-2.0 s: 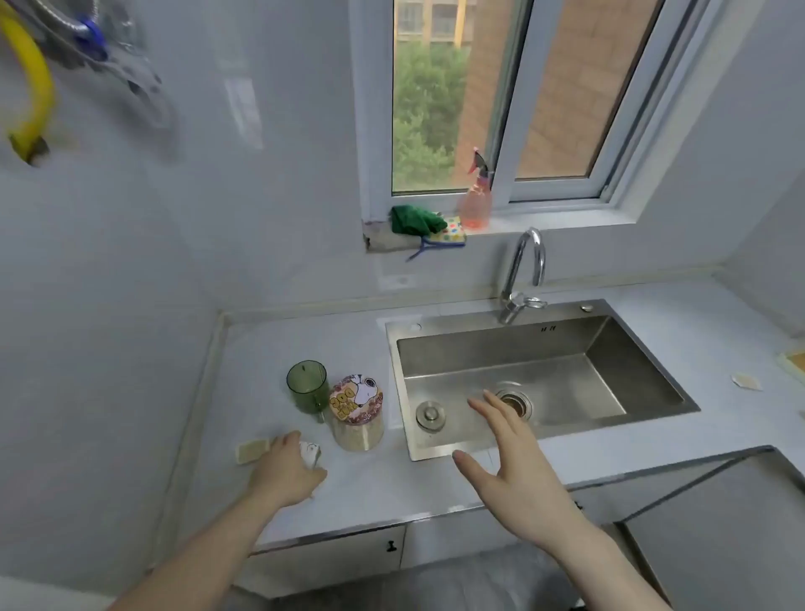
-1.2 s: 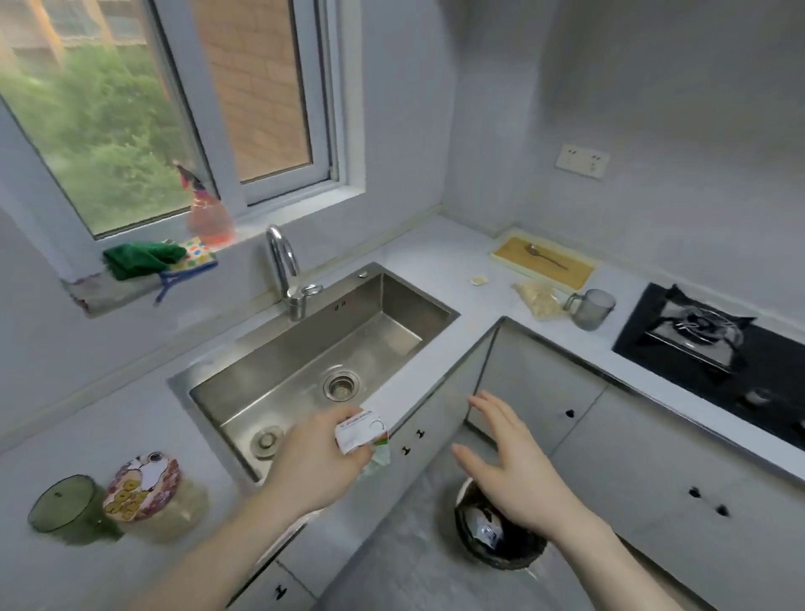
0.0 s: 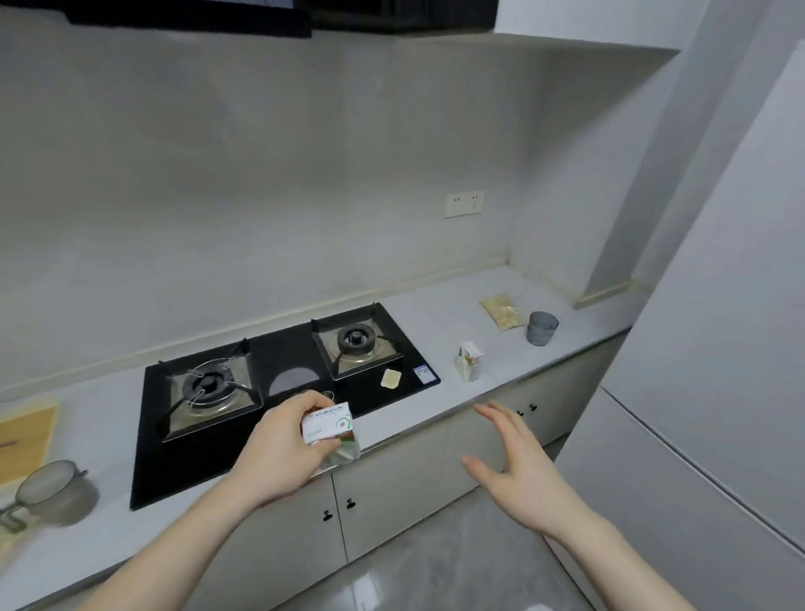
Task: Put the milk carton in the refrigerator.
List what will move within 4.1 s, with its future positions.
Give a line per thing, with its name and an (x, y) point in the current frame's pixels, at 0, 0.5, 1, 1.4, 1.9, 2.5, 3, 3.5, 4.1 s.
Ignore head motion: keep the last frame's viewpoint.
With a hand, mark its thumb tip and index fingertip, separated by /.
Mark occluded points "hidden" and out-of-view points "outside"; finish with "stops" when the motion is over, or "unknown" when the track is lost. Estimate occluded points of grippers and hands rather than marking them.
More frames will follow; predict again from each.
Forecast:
small white and green milk carton: (331, 435) (405, 353) (436, 331) (446, 337) (472, 348) (466, 351) (468, 349) (536, 277) (571, 233)
small white and green milk carton: (468, 360) (468, 360) (477, 355) (469, 363) (488, 361) (469, 357) (473, 360) (540, 279) (573, 224)
white upper refrigerator door: (723, 302) (723, 302) (723, 302) (723, 302) (723, 302) (723, 302) (723, 302) (723, 302) outside
left hand: (338, 445)/(336, 416) (409, 361)/(409, 342) (443, 334)/(436, 322) (445, 340)/(448, 330) (468, 349)/(472, 341) (462, 352)/(467, 324) (461, 353)/(475, 338) (533, 286)/(542, 261) (567, 233)/(573, 213)
right hand: (467, 458)/(476, 406) (516, 384)/(527, 356) (488, 349)/(493, 337) (472, 351)/(480, 347) (494, 350)/(494, 345) (486, 351)/(480, 341) (469, 358)/(480, 346) (542, 283)/(557, 265) (657, 273)/(673, 267)

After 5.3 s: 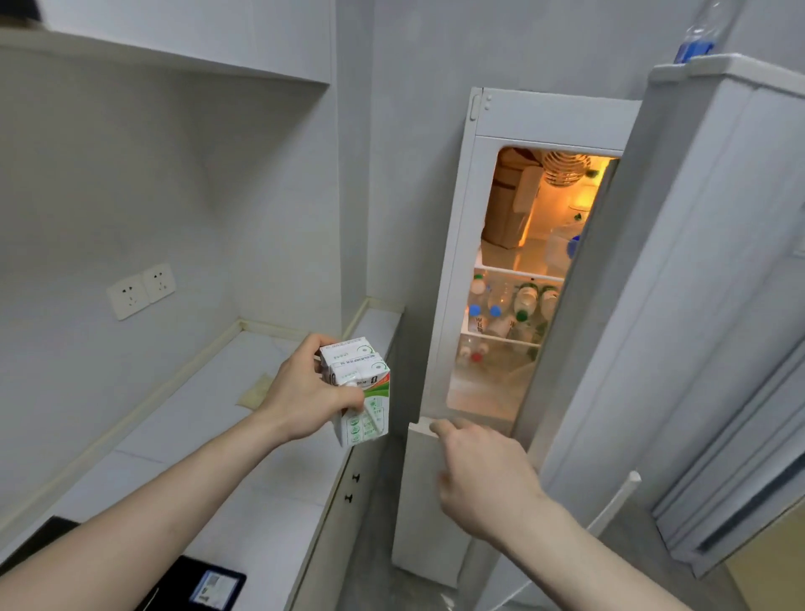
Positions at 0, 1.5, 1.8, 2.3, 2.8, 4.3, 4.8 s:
small white and green milk carton: (362, 398) (532, 259) (550, 250) (549, 255) (550, 251) (563, 257) (563, 257)
small white and green milk carton: (345, 357) (523, 230) (542, 224) (548, 228) (553, 226) hidden hidden
white upper refrigerator door: (654, 328) outside stops
left hand: (360, 405)/(347, 358) (533, 258)/(522, 229) (553, 246)/(539, 223) (552, 248)/(541, 222) (545, 256)/(551, 220) (537, 486)/(554, 444) outside/(651, 545)
right hand: (451, 468)/(437, 433) (567, 246)/(557, 240) (571, 231)/(558, 229) (566, 235)/(560, 238) (558, 260)/(561, 250) (664, 545)/(657, 500) outside/(799, 606)

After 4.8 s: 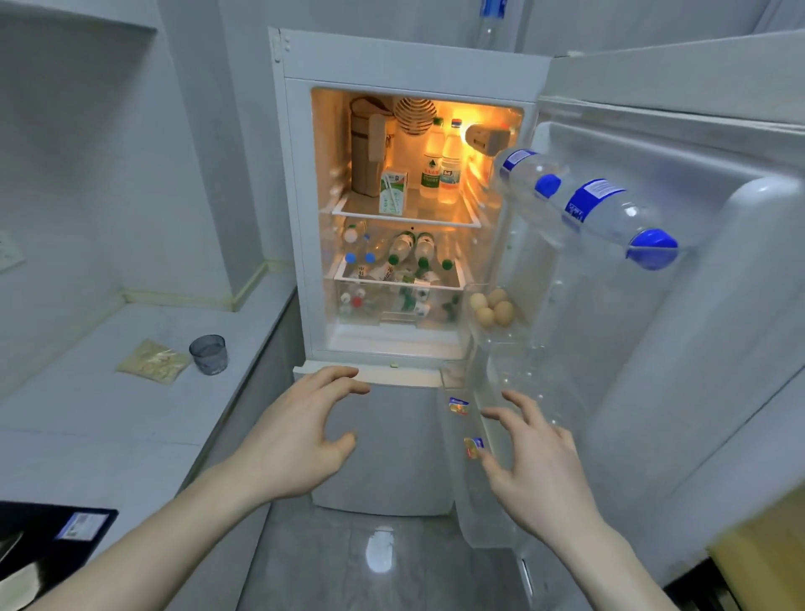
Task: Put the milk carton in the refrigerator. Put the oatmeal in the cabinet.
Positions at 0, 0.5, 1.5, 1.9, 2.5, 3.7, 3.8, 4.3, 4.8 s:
white upper refrigerator door: (623, 315) (623, 315) (381, 229) (369, 206) (385, 193) (354, 175) stops
left hand: (353, 428)/(369, 384) (309, 417)/(323, 367) (250, 233)/(238, 190) (244, 216)/(239, 158) (252, 212)/(244, 165) (188, 329)/(188, 287) (156, 359)/(150, 316) (9, 501)/outside outside
right hand: (482, 452)/(480, 412) (369, 444)/(370, 391) (318, 346)/(313, 314) (314, 294)/(310, 267) (325, 266)/(315, 244) (298, 283)/(284, 259) (276, 293)/(261, 269) (126, 403)/(98, 381) (123, 382)/(100, 365)

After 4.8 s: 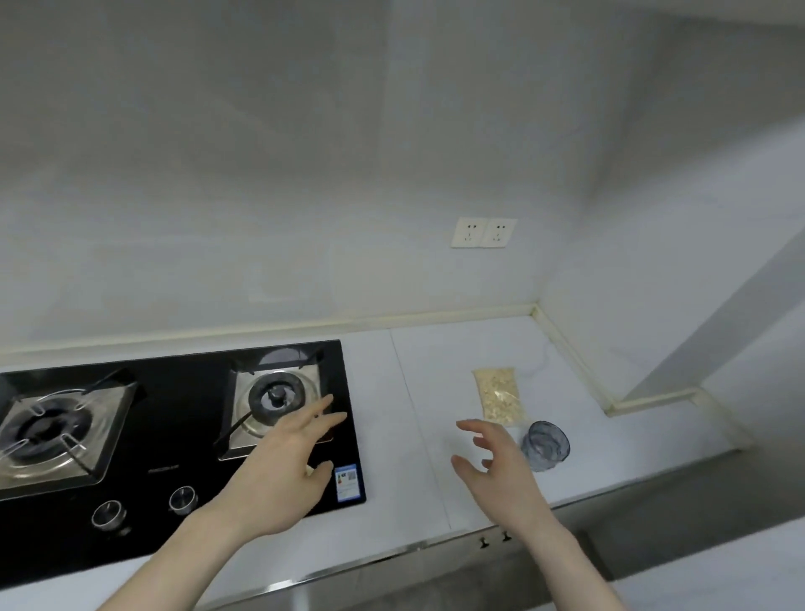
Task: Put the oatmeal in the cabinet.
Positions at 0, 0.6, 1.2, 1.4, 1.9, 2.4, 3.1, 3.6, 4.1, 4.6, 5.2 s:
clear bag of oatmeal: (499, 396) (499, 396) (497, 377) (487, 373) (485, 387) (448, 380) (258, 514) outside outside outside outside
left hand: (330, 456)/(346, 402) (376, 453)/(372, 404) (383, 467)/(376, 421) (386, 468)/(380, 422) (387, 488)/(376, 445) (368, 510)/(356, 467) outside outside outside outside outside
right hand: (454, 459)/(456, 426) (476, 422)/(488, 420) (487, 396)/(486, 384) (498, 378)/(494, 368) (477, 424)/(485, 415) (464, 387)/(461, 385) (229, 490)/(235, 492) outside outside outside outside

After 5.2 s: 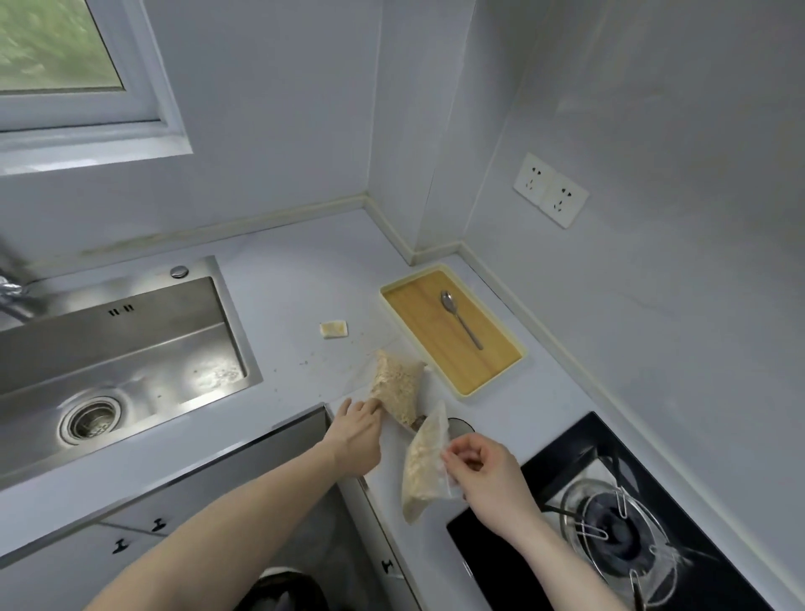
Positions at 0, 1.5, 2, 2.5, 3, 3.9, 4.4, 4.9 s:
clear bag of oatmeal: (426, 464) (418, 380) (433, 393) stops
clear bag of oatmeal: (396, 385) (395, 368) (402, 386) stops
oatmeal jar with cartoon lid: hidden hidden hidden outside outside outside outside (201, 356)
left hand: (370, 440)/(379, 406) (362, 382)/(393, 361) (207, 466)/(236, 426) outside outside outside outside (163, 391)/(162, 305)
right hand: (443, 452)/(443, 457) (433, 365)/(440, 350) (346, 399)/(346, 375) (51, 490)/(35, 462) outside outside outside (264, 454)/(272, 423)

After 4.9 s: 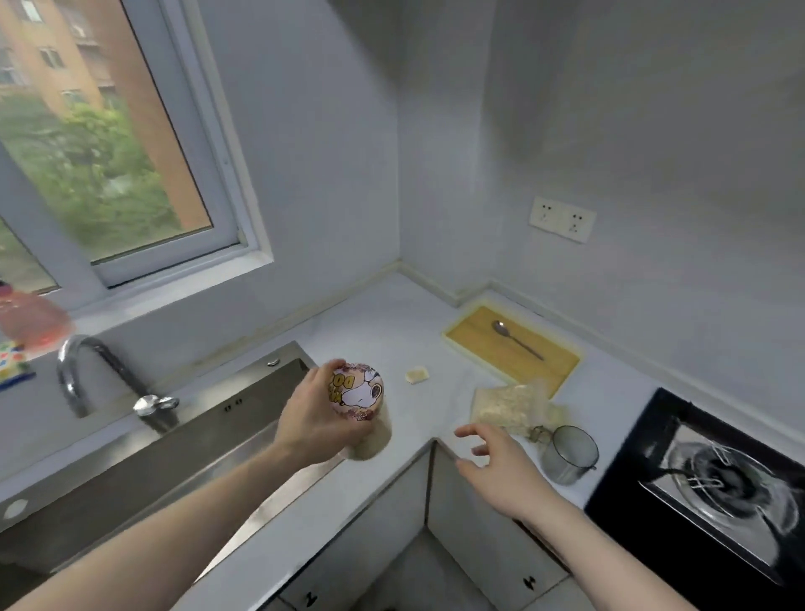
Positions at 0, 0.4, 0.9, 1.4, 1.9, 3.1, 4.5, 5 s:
oatmeal jar with cartoon lid: (360, 406) (438, 376) (463, 382) (459, 381) hidden hidden hidden hidden
left hand: (375, 422)/(348, 364) (451, 378)/(436, 337) (471, 387)/(462, 349) (473, 376)/(471, 336) (504, 160)/(527, 102) outside unknown
right hand: (457, 455)/(452, 432) (502, 410)/(503, 392) (524, 408)/(527, 391) (525, 389)/(527, 369) (572, 198)/(576, 166) outside unknown

